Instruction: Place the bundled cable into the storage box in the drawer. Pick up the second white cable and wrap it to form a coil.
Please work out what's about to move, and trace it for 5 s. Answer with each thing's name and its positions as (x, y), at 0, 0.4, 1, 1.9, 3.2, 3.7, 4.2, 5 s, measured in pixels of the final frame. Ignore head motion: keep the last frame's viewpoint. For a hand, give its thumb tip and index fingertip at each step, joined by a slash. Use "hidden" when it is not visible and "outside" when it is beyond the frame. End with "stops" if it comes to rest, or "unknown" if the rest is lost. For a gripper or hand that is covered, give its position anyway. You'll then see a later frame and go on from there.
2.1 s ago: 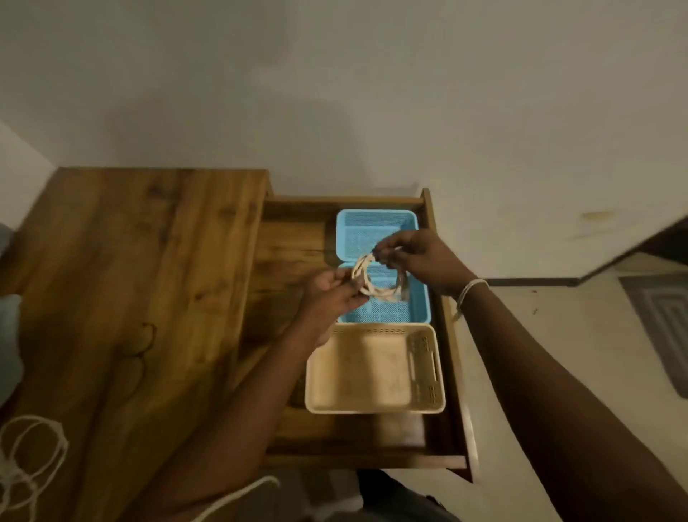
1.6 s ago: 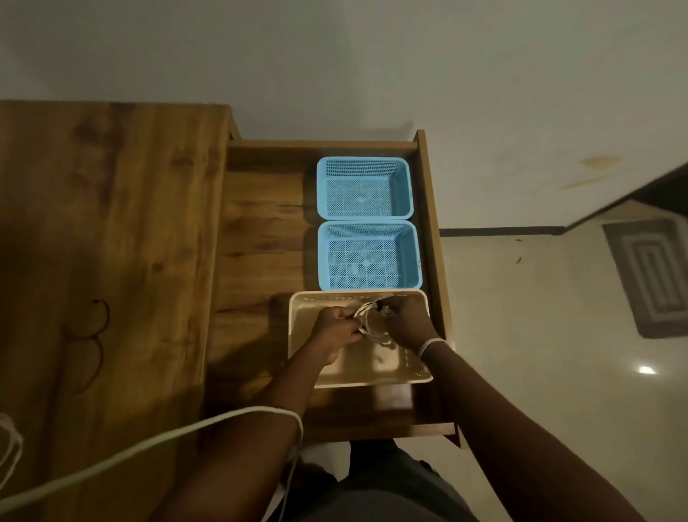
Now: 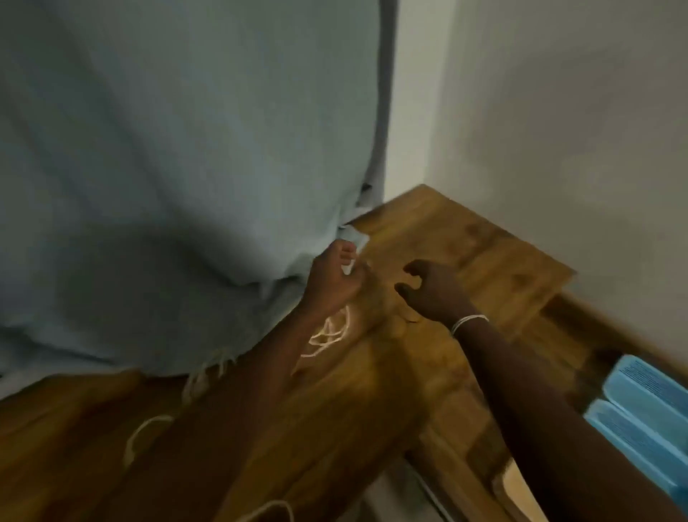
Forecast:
twisted white cable: (177, 404) (177, 404) (176, 404) (202, 295) (211, 283) (237, 303) (254, 301) (252, 295)
smooth white cable: (328, 332) (328, 332) (328, 332) (328, 332) (323, 334) (311, 328) (315, 332) (344, 316)
left hand: (370, 265)/(356, 255) (157, 355)/(146, 370) (143, 393)/(136, 398) (164, 177)/(176, 192) (154, 218)/(161, 231) (244, 302)/(241, 308) (259, 315)/(258, 294) (244, 289)/(250, 291)
right hand: (397, 287)/(406, 272) (217, 381)/(211, 361) (176, 383)/(175, 356) (170, 247)/(152, 260) (258, 364)/(258, 336) (257, 298)/(248, 285) (286, 303)/(272, 293) (293, 335)/(291, 316)

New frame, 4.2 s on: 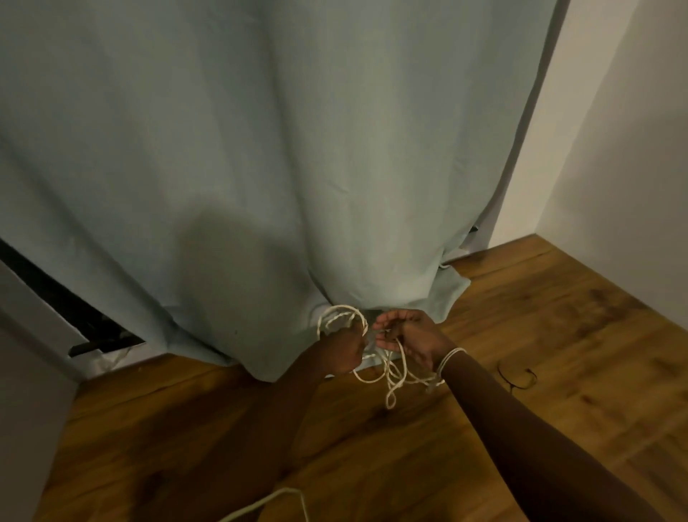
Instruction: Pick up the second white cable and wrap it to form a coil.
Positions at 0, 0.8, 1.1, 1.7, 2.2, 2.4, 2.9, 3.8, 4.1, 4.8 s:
twisted white cable: (355, 328) (352, 321) (350, 284) (355, 258) (322, 221) (313, 211) (368, 304) (338, 223) (365, 267) (364, 298)
smooth white cable: (403, 371) (429, 358) (421, 358) (410, 354) (414, 361) (410, 364) (414, 377) (395, 371) (397, 372) (402, 346)
left hand: (359, 344)/(358, 323) (350, 315)/(354, 318) (336, 259)/(336, 265) (328, 226)/(339, 228) (285, 190)/(301, 177) (299, 181)/(298, 187) (380, 332)/(388, 314) (296, 215)/(301, 217) (335, 242)/(339, 244) (358, 261)/(364, 278)
right hand: (388, 339)/(377, 325) (386, 372)/(385, 350) (379, 361)/(383, 351) (381, 347)/(395, 329) (400, 363)/(405, 352) (405, 358)/(404, 357) (392, 337)/(391, 343) (410, 360)/(409, 361) (406, 345)/(407, 347) (393, 277)/(390, 263)

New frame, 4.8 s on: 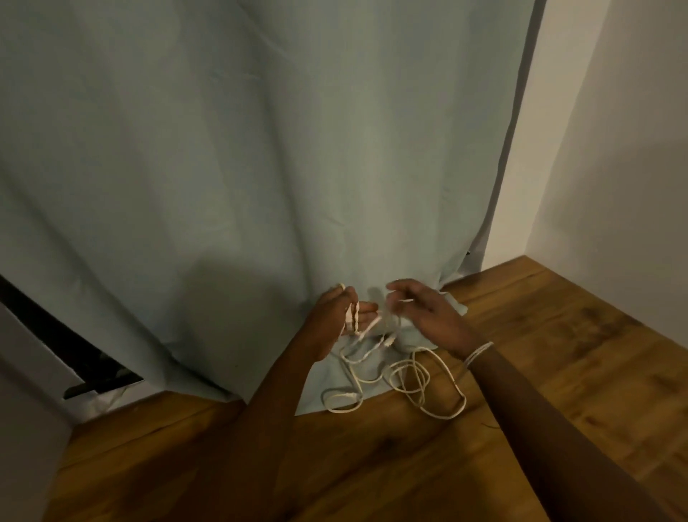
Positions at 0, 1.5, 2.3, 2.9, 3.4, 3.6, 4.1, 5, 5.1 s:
twisted white cable: (363, 326) (339, 332) (340, 293) (334, 299) (338, 290) (329, 274) (360, 279) (299, 258) (295, 253)
left hand: (356, 290)/(362, 306) (327, 244)/(347, 259) (318, 229)/(331, 247) (327, 237)/(335, 259) (316, 233)/(332, 260) (330, 255)/(341, 270) (341, 275)/(351, 296) (272, 212)/(286, 225) (278, 207)/(290, 222)
right hand: (390, 304)/(387, 291) (339, 354)/(327, 344) (331, 305)/(328, 297) (340, 317)/(335, 309) (342, 312)/(348, 300) (374, 301)/(370, 280) (387, 243)/(385, 244) (342, 303)/(326, 322) (329, 330)/(320, 334)

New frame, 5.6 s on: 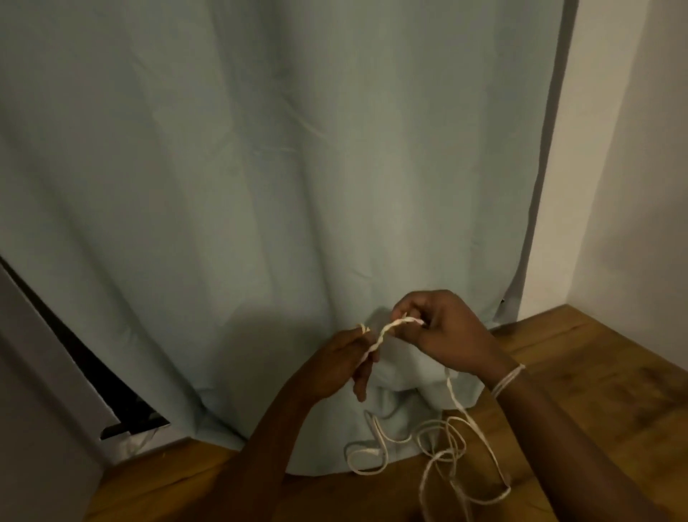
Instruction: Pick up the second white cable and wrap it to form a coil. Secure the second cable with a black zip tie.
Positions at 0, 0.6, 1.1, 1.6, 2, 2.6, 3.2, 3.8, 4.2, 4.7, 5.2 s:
twisted white cable: (378, 339) (334, 279) (375, 298) (342, 292) (379, 309) (341, 305) (383, 326) (438, 306) (500, 321) (509, 347) (497, 328)
black zip tie: (557, 497) (557, 497) (557, 497) (557, 497) (557, 497) (557, 497) (557, 497) (557, 497) (557, 497) (550, 506) (553, 398)
left hand: (376, 331)/(378, 358) (311, 238)/(334, 239) (366, 282)/(385, 315) (367, 290)/(380, 305) (380, 300)/(395, 322) (329, 272)/(358, 266) (378, 296)/(391, 327) (413, 256)/(444, 303) (491, 282)/(500, 321) (494, 316)/(508, 336) (481, 300)/(485, 321)
right hand: (392, 327)/(392, 326) (378, 393)/(388, 401) (409, 272)/(408, 277) (388, 350)/(391, 353) (400, 281)/(404, 268) (366, 351)/(355, 334) (379, 305)/(392, 272) (456, 252)/(448, 289) (520, 271)/(505, 309) (561, 512)/(560, 512) (553, 392)/(546, 406)

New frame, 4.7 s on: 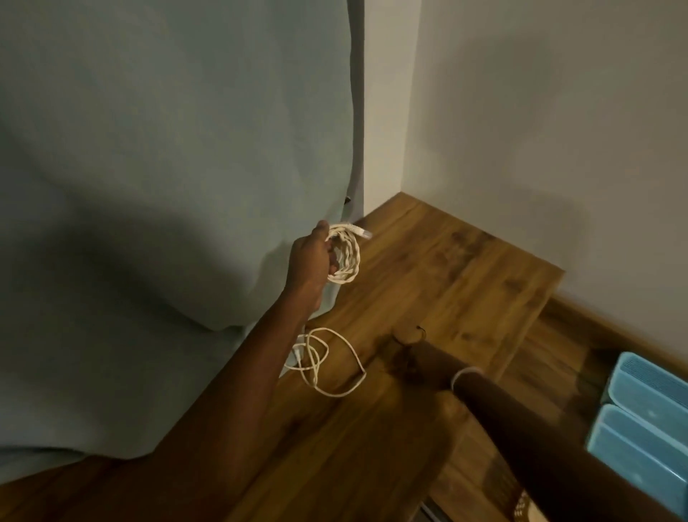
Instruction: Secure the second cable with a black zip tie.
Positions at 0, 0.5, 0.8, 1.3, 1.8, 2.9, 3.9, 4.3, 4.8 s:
twisted white cable: (343, 253) (331, 235) (331, 226) (324, 212) (317, 208) (327, 247) (303, 235) (309, 234) (314, 244)
black zip tie: (396, 368) (385, 290) (331, 228) (305, 199) (297, 188) (331, 214) (293, 222) (282, 191) (308, 189)
left hand: (324, 223)/(340, 241) (309, 207)/(320, 230) (304, 197)/(326, 224) (295, 195)/(309, 224) (292, 189)/(298, 195) (307, 198)/(312, 194) (268, 205)/(272, 212) (288, 208)/(303, 202) (305, 199)/(311, 184)
right hand: (402, 371)/(402, 370) (386, 283)/(381, 298) (344, 232)/(339, 251) (318, 218)/(305, 216) (307, 217)/(292, 215) (345, 224)/(344, 201) (314, 237)/(305, 227) (318, 227)/(306, 217) (322, 223)/(318, 205)

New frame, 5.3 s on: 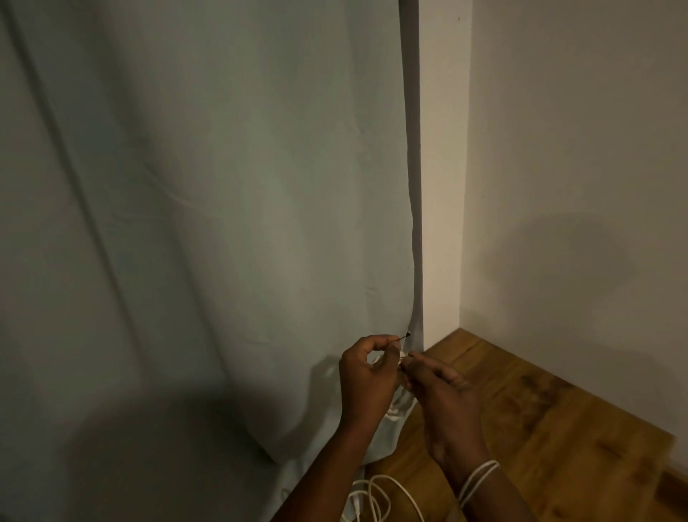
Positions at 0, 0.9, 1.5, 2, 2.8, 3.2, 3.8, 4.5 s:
twisted white cable: (399, 390) (395, 380) (393, 379) (394, 377) (393, 377) (393, 377) (398, 382) (392, 392)
black zip tie: (401, 341) (415, 356) (412, 356) (413, 353) (413, 358) (414, 357) (421, 359) (411, 364)
left hand: (394, 344)/(397, 337) (409, 354)/(411, 353) (406, 353)/(407, 352) (407, 350)/(408, 348) (410, 355)/(410, 351) (409, 355)/(411, 356) (420, 357)/(416, 359) (414, 368)/(408, 366)
right hand: (410, 362)/(407, 355) (421, 364)/(420, 352) (418, 364)/(416, 353) (419, 362)/(417, 351) (420, 366)/(415, 354) (420, 366)/(416, 355) (422, 359)/(411, 364) (426, 344)/(414, 368)

